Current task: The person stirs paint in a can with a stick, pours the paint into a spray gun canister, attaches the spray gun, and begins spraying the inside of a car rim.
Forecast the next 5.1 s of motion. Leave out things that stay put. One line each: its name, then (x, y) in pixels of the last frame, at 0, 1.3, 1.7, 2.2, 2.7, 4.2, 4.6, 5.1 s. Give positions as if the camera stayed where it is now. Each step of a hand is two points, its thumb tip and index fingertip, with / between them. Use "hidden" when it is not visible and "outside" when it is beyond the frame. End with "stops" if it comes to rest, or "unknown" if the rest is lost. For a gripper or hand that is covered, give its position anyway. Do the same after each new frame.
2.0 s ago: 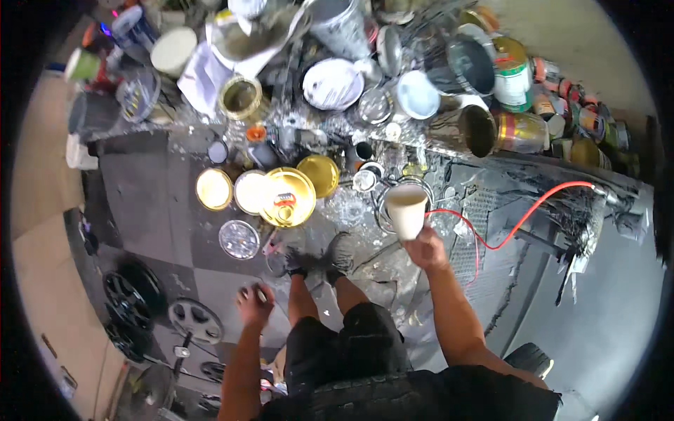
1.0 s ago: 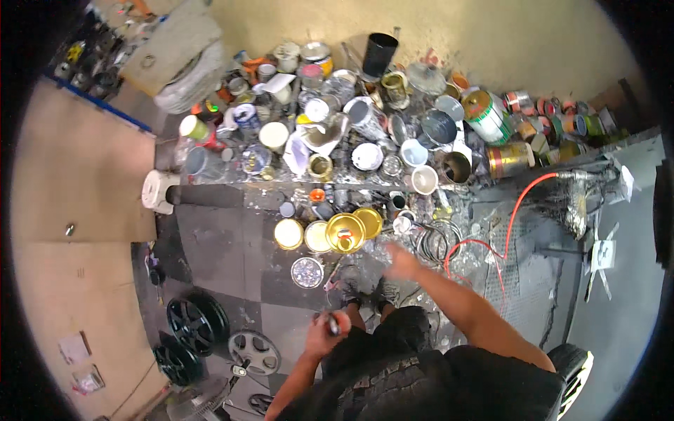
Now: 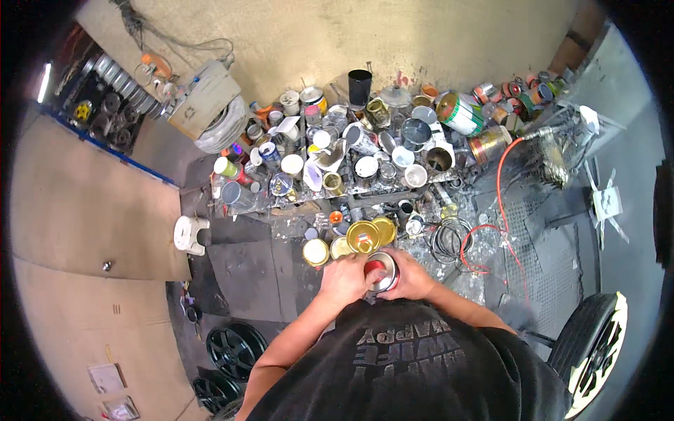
small metal can with red spout: (380, 273) (383, 264) (394, 260) (503, 200) (610, 131) (615, 128) (607, 122) (606, 119)
red cap: (374, 270) (359, 279) (371, 279) (387, 257) (415, 241) (457, 225) (455, 227) (451, 232)
left hand: (376, 276)/(369, 258) (348, 257)/(365, 256) (373, 258)/(380, 249) (389, 260)/(388, 253) (414, 247)/(410, 236) (453, 233)/(447, 228) (450, 234)/(446, 230) (446, 238)/(443, 234)
right hand: (382, 296)/(383, 249) (379, 292)/(391, 240) (390, 287)/(403, 234) (494, 218)/(519, 187) (604, 142)/(617, 121) (608, 128)/(613, 120) (605, 134)/(613, 112) (609, 126)/(607, 106)

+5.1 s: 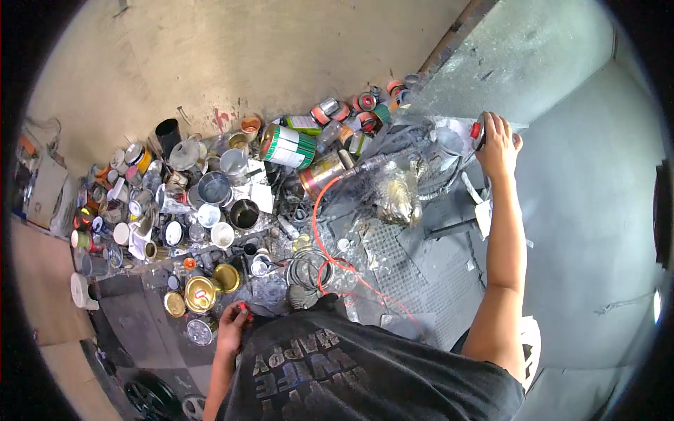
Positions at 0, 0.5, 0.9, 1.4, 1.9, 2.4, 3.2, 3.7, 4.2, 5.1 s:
small metal can with red spout: (481, 132) (483, 152) (291, 263) (233, 292) (204, 271) (154, 172) (149, 177) stops
red cap: (242, 307) (248, 302) (268, 277) (220, 293) (191, 271) (149, 173) (144, 176) stops
spray gun with cup and paper strainer: (432, 141) (432, 141) (432, 141) (432, 141) (432, 141) (432, 141) (432, 141) (444, 144) (450, 140) (413, 321)
red air hose: (321, 247) (321, 247) (321, 247) (321, 247) (321, 247) (321, 247) (321, 247) (321, 247) (341, 271) (332, 354)
left hand: (244, 311)/(244, 304) (255, 312)/(247, 297) (271, 289)/(265, 264) (226, 305)/(219, 282) (198, 287)/(189, 246) (159, 175)/(143, 165) (193, 292)/(193, 285) (205, 376)/(205, 376) (212, 336)/(207, 331) (267, 324)/(272, 317)
right hand: (487, 141)/(486, 113) (480, 153)/(489, 143) (293, 288)/(294, 244) (238, 311)/(228, 271) (218, 300)/(222, 261) (304, 363)/(319, 349) (406, 194)/(416, 190) (420, 136)/(416, 142) (424, 135)/(421, 136) (383, 323)/(394, 309)

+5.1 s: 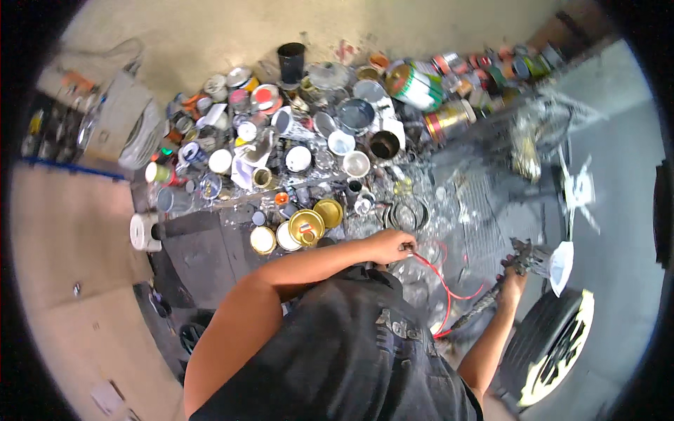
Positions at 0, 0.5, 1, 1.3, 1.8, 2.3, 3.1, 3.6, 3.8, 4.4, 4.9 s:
spray gun with cup and paper strainer: (539, 261) (448, 322) (432, 347) (434, 364) (427, 353) (431, 335) (515, 350) (561, 353) (575, 356) (593, 317) (589, 317)
red air hose: (448, 295) (448, 396) (404, 366) (410, 372) (411, 360) (396, 360) (382, 364) (413, 372) (423, 374) (484, 355) (476, 366)
left hand: (408, 257)/(411, 251) (424, 297)/(420, 299) (405, 322)/(398, 328) (404, 333)/(399, 339) (410, 320)/(402, 323) (409, 302)/(399, 304) (434, 345)/(440, 341) (477, 351)/(476, 351) (496, 353)/(496, 353) (532, 327)/(534, 324) (527, 325)/(533, 320)
right hand: (507, 264)/(514, 252) (410, 332)/(417, 315) (394, 348)/(406, 341) (398, 363)/(406, 354) (393, 351)/(408, 339) (392, 334)/(409, 321) (468, 329)/(476, 319) (517, 329)/(516, 329) (535, 331)/(536, 327) (560, 306)/(563, 296) (561, 319)/(565, 303)

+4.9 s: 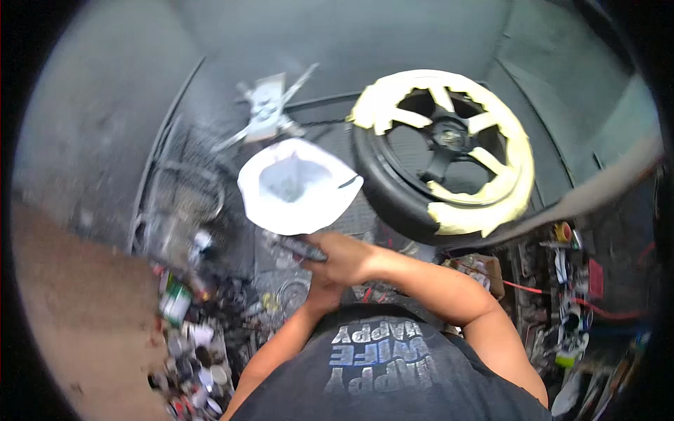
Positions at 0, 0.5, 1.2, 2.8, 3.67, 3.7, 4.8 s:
spray gun with cup and paper strainer: (293, 216) (386, 146) (553, 123) (421, 97) (428, 104) stops
red air hose: (401, 298) (429, 236) (438, 223) (372, 136) (386, 130) stops
left hand: (352, 273)/(352, 257) (367, 238)/(382, 241) (362, 192)/(368, 195) (370, 140)/(383, 124) (362, 153)/(376, 143) stops
right hand: (306, 265)/(301, 239) (367, 178)/(365, 162) (525, 135)/(529, 135) (389, 120)/(400, 106) (395, 121)/(401, 117) (395, 122)/(402, 117) (396, 117)/(407, 114)

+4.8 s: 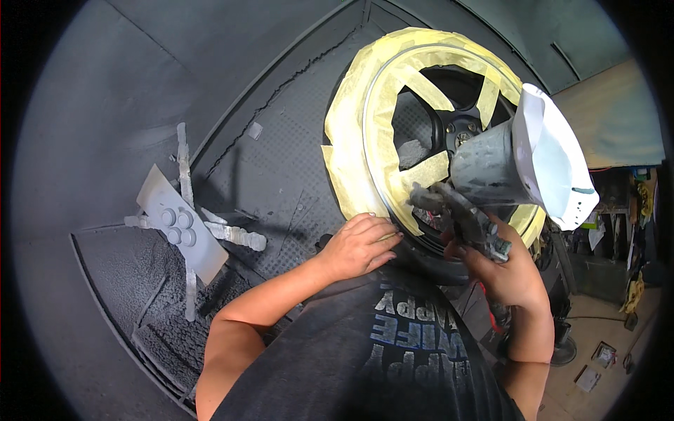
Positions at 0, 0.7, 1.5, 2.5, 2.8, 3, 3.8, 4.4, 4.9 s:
spray gun with cup and paper strainer: (477, 183) (492, 195) (488, 203) (486, 189) (475, 161) (481, 144) (473, 131) (488, 179) (476, 144)
red air hose: (491, 316) (494, 318) (502, 323) (499, 316) (502, 315) (493, 304) (494, 302) (497, 312) (492, 303)
left hand: (389, 255)/(400, 236) (397, 262)/(408, 241) (402, 272)/(415, 251) (366, 231)/(374, 216) (373, 240)/(381, 224) (377, 243)/(385, 228) (389, 267)/(400, 255) (373, 242)/(378, 222) (385, 260)/(394, 240)
right hand: (461, 252)/(455, 216) (478, 264)/(468, 229) (476, 268)/(465, 244) (474, 257)/(462, 228) (466, 235)/(457, 191) (462, 221)/(453, 171) (457, 205)/(445, 163) (479, 251)/(463, 215) (462, 216)/(450, 175)

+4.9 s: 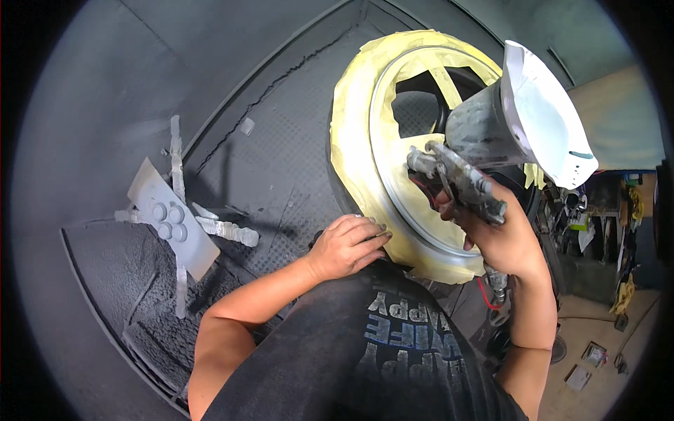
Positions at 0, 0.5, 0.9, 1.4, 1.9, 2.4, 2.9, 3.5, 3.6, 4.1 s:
spray gun with cup and paper strainer: (472, 145) (484, 154) (471, 167) (482, 165) (469, 121) (479, 177) (479, 123) (469, 129) (469, 114) (467, 150)
red air hose: (485, 298) (486, 300) (494, 306) (476, 303) (479, 289) (495, 300) (481, 288) (489, 287) (482, 283) (488, 292)
left hand: (379, 256)/(388, 237) (367, 236)/(374, 215) (375, 248)/(382, 226) (370, 243)/(377, 219) (374, 246)/(382, 221) (383, 252)/(399, 239) (377, 254)/(392, 245) (379, 245)/(387, 223) (381, 248)/(390, 227) (367, 235)/(377, 211)
right hand: (457, 214)/(446, 174) (465, 222)/(452, 188) (457, 232)/(449, 200) (463, 228)/(451, 191) (449, 188)/(441, 151) (470, 243)/(456, 210) (457, 188)/(450, 150) (453, 194)/(442, 158) (451, 180)/(442, 149) (459, 214)/(443, 177)

